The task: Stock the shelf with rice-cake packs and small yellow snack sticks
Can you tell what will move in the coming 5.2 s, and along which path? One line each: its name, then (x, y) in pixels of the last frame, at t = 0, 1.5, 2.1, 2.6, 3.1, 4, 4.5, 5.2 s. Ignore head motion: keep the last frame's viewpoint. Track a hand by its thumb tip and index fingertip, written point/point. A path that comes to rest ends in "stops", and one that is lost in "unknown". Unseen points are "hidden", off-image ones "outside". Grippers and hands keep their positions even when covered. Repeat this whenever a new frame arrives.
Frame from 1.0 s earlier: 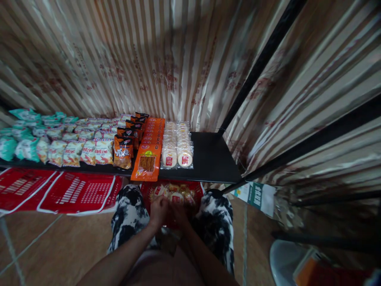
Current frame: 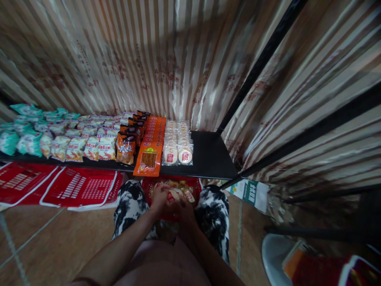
round rice-cake pack with red label: (173, 195) (176, 193) (173, 191) (176, 186) (181, 179) (186, 163) (186, 161) (187, 159)
left hand: (167, 190)/(170, 188) (172, 196)/(174, 196) (167, 187)/(168, 186) (170, 187)/(169, 182) (171, 185)/(174, 178) (180, 173)/(181, 163) (181, 171)/(182, 162) (183, 174)/(187, 165)
right hand: (176, 198)/(174, 197) (179, 197)/(178, 186) (178, 194)/(176, 192) (180, 189)/(179, 188) (186, 183)/(184, 181) (191, 166)/(191, 164) (191, 167)/(192, 161) (191, 169)/(190, 160)

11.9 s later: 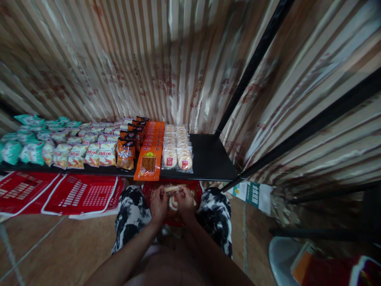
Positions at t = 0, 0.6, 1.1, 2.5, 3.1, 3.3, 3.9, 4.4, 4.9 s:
round rice-cake pack with red label: (172, 189) (172, 171) (171, 166) (170, 162) stops
left hand: (164, 194)/(163, 187) (165, 178)/(163, 172) (167, 176)/(164, 166) (171, 171)/(171, 168) (170, 169)/(172, 166) (171, 168)/(172, 165) (171, 168)/(172, 164) (171, 173)/(171, 165) (172, 183)/(173, 174)
right hand: (178, 192)/(178, 187) (179, 174)/(181, 171) (177, 171)/(177, 167) (183, 166)/(185, 156) (183, 166)/(186, 155) (183, 166)/(186, 155) (183, 165)/(185, 155) (184, 165)/(185, 155) (187, 167)/(188, 158)

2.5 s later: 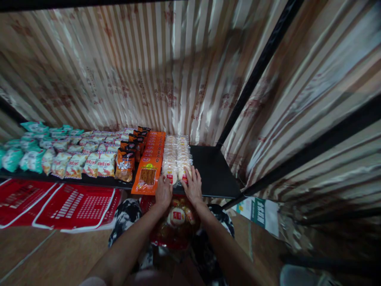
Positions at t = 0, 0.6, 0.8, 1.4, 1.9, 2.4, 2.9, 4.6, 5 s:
left hand: (170, 185)/(171, 182) (170, 182)/(171, 179) (170, 181)/(171, 178) (170, 181)/(171, 177) (170, 187)/(170, 178) (171, 198)/(172, 188) (170, 201)/(174, 189) unknown
right hand: (183, 179)/(185, 169) (183, 180)/(185, 169) (183, 180)/(185, 169) (182, 179)/(185, 168) (184, 179)/(185, 168) (187, 181)/(188, 171) (186, 186)/(186, 178) (173, 220)/(176, 216) (176, 220)/(174, 214)

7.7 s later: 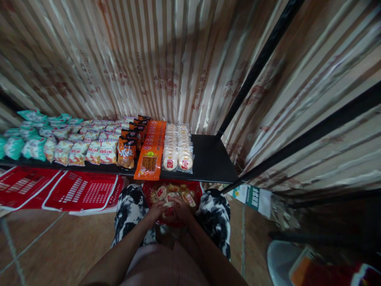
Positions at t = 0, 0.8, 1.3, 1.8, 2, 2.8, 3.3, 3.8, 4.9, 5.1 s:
round rice-cake pack with red label: (169, 207) (170, 201) (175, 197) (186, 180) (187, 175) (186, 167) (186, 166) stops
right hand: (173, 204)/(168, 199) (175, 199)/(173, 198) (182, 195)/(180, 190) (189, 183)/(193, 175) (191, 176)/(194, 170) (190, 171)/(194, 164) stops

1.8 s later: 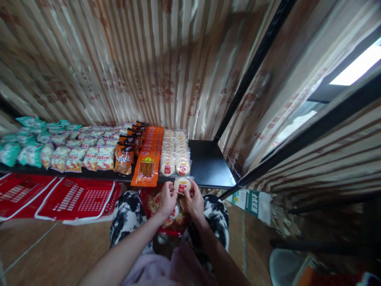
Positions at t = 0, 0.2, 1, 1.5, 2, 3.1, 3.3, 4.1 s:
round rice-cake pack with red label: (183, 186) (184, 181) (183, 173) stops
left hand: (176, 192)/(174, 185) (178, 189)/(178, 181) (177, 185)/(177, 173) (178, 186)/(180, 176) (178, 188)/(183, 181) (179, 188)/(184, 181) (180, 189)/(184, 182) (179, 195)/(183, 185)
right hand: (186, 189)/(190, 180) (188, 182)/(192, 175) (187, 176)/(191, 169) (188, 176)/(191, 169) (187, 177)/(191, 169) (186, 174)/(189, 169) (186, 174)/(189, 169) (188, 176)/(193, 171)

